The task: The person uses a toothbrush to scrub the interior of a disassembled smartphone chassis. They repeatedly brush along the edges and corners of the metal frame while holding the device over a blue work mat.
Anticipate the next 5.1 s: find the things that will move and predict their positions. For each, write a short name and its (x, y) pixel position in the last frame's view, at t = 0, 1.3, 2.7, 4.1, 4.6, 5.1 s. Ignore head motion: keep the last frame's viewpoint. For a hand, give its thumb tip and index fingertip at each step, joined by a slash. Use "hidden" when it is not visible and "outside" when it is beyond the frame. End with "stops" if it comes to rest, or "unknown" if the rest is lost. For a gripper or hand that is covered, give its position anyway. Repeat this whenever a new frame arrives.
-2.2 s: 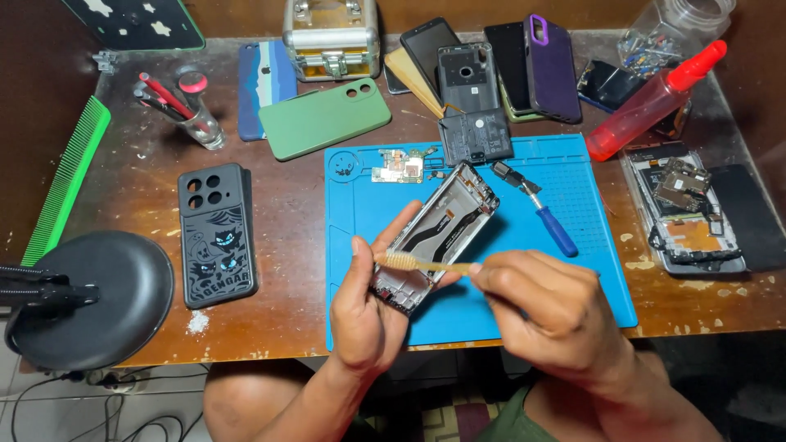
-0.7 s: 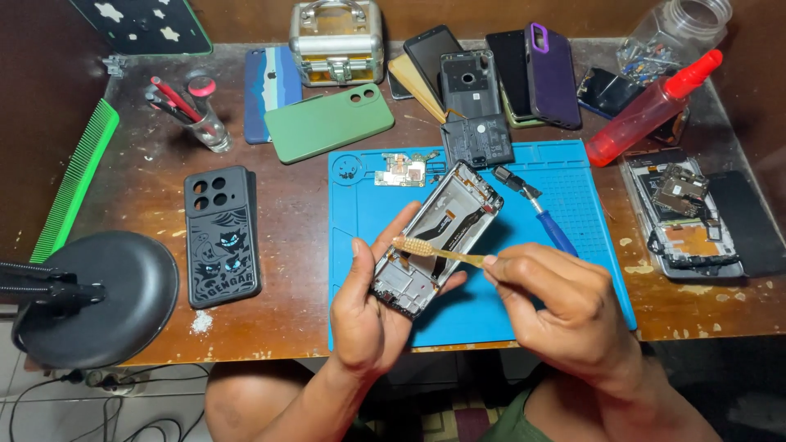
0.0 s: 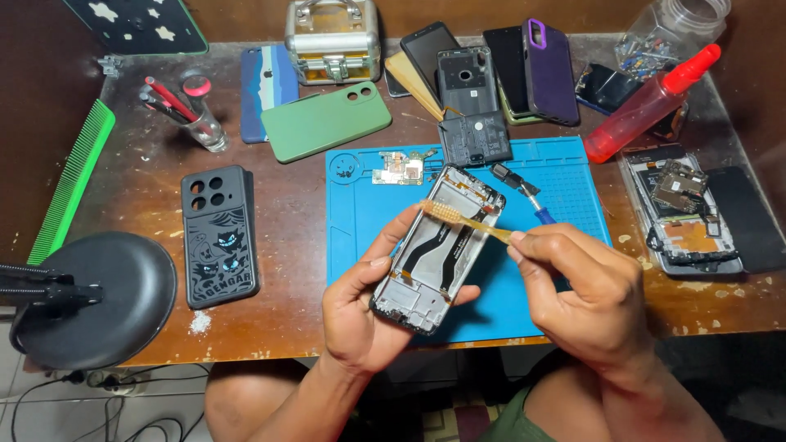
open smartphone chassis with black ribbon cables: (438, 249) (435, 256) (440, 260) (438, 266) (438, 262) (436, 259)
orange toothbrush: (497, 233) (471, 265) (498, 235) (513, 218) (520, 213) (504, 223)
left hand: (389, 259)/(420, 208) (355, 238)/(424, 199) (353, 241)/(433, 205) (343, 241)/(434, 209) stops
right hand: (520, 247)/(517, 248) (503, 274)/(495, 286) (517, 248)/(521, 253) (532, 232)/(534, 235) (538, 227)/(538, 232) (525, 238)/(526, 238)

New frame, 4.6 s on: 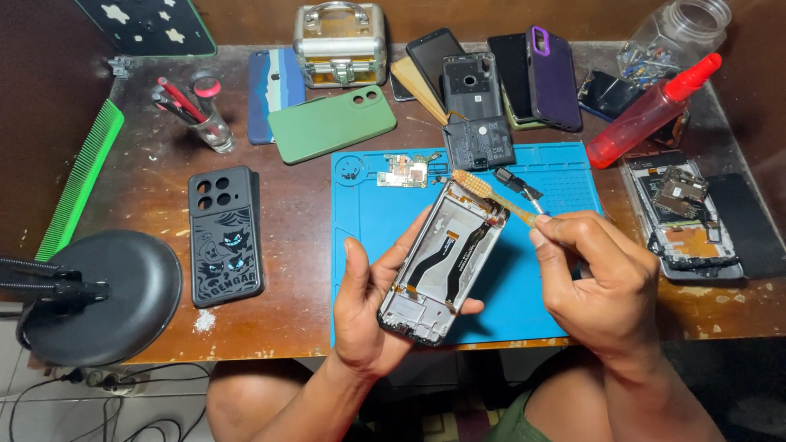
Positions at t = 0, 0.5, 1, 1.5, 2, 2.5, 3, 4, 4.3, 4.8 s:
orange toothbrush: (524, 216) (509, 226) (500, 236) (505, 227) (492, 244) (479, 270) (483, 261) (462, 258) stops
left hand: (351, 240)/(439, 209) (352, 240)/(434, 206) (395, 252)/(422, 197) (409, 265)/(412, 202) (371, 248)/(417, 220) (350, 248)/(413, 193) (349, 247)/(435, 205) (380, 247)/(406, 195) stops
right hand: (543, 230)/(543, 235) (529, 240)/(530, 241) (519, 252)/(520, 252) (525, 241)/(523, 242) (514, 253)/(514, 259) (510, 276)/(505, 288) (509, 268)/(508, 281) (486, 271)/(484, 276) stops

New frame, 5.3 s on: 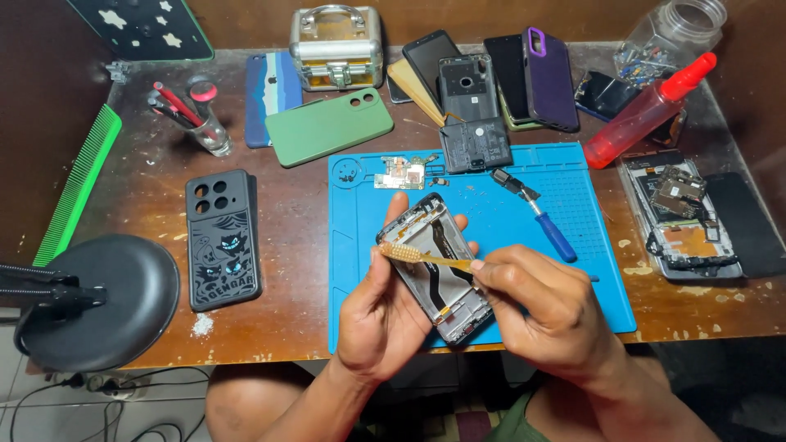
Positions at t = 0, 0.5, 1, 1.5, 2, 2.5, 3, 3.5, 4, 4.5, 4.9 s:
orange toothbrush: (459, 264) (459, 263) (464, 253) (473, 246) (480, 238) (477, 242) (476, 245) (468, 255) (464, 261) (469, 257) (488, 243)
right hand: (484, 273)/(481, 280) (481, 276)/(480, 278) (482, 270)/(482, 265) (488, 262)/(489, 257) (501, 255)/(500, 254) (498, 255)/(496, 255) (498, 257)/(496, 258) (488, 269)/(487, 268) (484, 272)/(483, 271) (491, 271)/(489, 273) (512, 257)/(508, 260)

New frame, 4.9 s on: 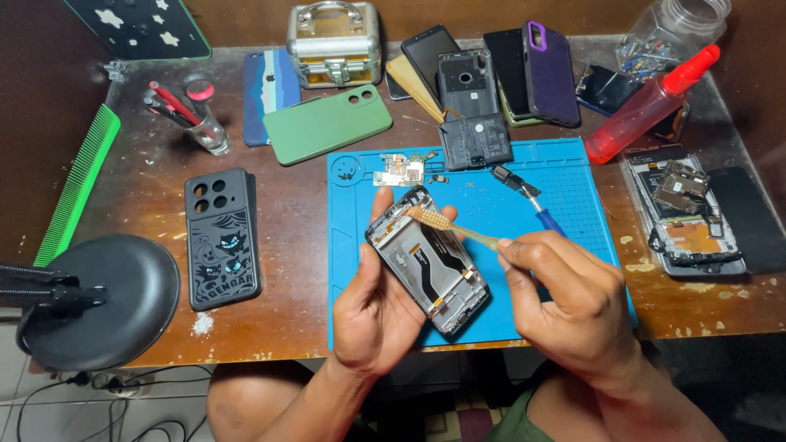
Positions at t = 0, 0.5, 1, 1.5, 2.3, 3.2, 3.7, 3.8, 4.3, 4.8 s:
orange toothbrush: (486, 241) (487, 244) (472, 251) (482, 243) (515, 228) (510, 222) (514, 223) (505, 230) (500, 225) (494, 227)
left hand: (369, 246)/(387, 192) (369, 246)/(388, 194) (369, 247)/(392, 193) (367, 246)/(387, 192) (401, 258)/(397, 194) (396, 255)/(408, 198) stops
right hand: (510, 254)/(506, 257) (510, 255)/(505, 260) (493, 265)/(491, 266) (503, 256)/(498, 257) (532, 242)/(534, 241) (528, 238)/(532, 233) (533, 237)/(534, 232) (522, 242)/(525, 239) (519, 235)/(520, 239) (513, 237)/(513, 243)

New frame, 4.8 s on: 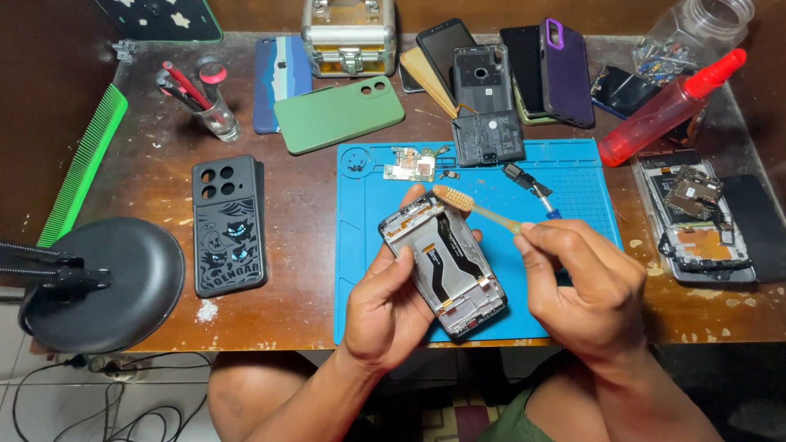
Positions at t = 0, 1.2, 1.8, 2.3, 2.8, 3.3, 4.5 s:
open smartphone chassis with black ribbon cables: (443, 264) (442, 261) (398, 236) (397, 234) (409, 230) (393, 219) (438, 241)
orange toothbrush: (508, 223) (511, 221) (481, 235) (483, 235) (504, 222) (559, 207) (490, 224)
left hand: (410, 249)/(420, 192) (410, 248)/(416, 189) (362, 232)/(344, 178) (369, 236)/(337, 177) (407, 250)/(389, 191) (393, 244)/(368, 192) (439, 270)/(432, 217)
right hand: (527, 235)/(528, 240) (529, 234)/(529, 238) (489, 253)/(491, 237) (487, 259)/(493, 238) (503, 246)/(514, 226) (565, 216)/(578, 211) (514, 241)/(514, 228)

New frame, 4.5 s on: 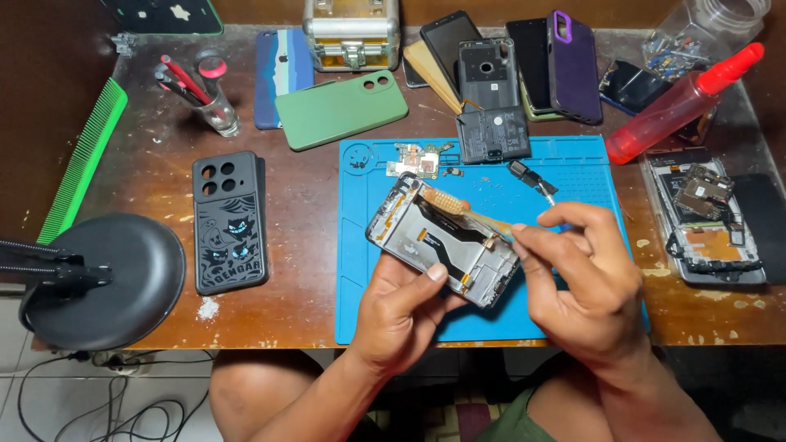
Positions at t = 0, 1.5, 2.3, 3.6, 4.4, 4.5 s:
open smartphone chassis with black ribbon cables: (442, 241) (456, 246) stops
orange toothbrush: (496, 225) (509, 217) (481, 248) (473, 257) (485, 239) (516, 215)
left hand: (444, 270)/(436, 215) (457, 272)/(462, 222) (461, 272)/(463, 219) (459, 274)/(460, 220) (459, 273)/(462, 216) (460, 275)/(462, 225)
right hand: (521, 242)/(521, 229) (533, 234)/(526, 225) (504, 260)/(500, 256) (490, 270)/(492, 261) (505, 251)/(502, 243) (539, 229)/(533, 225)

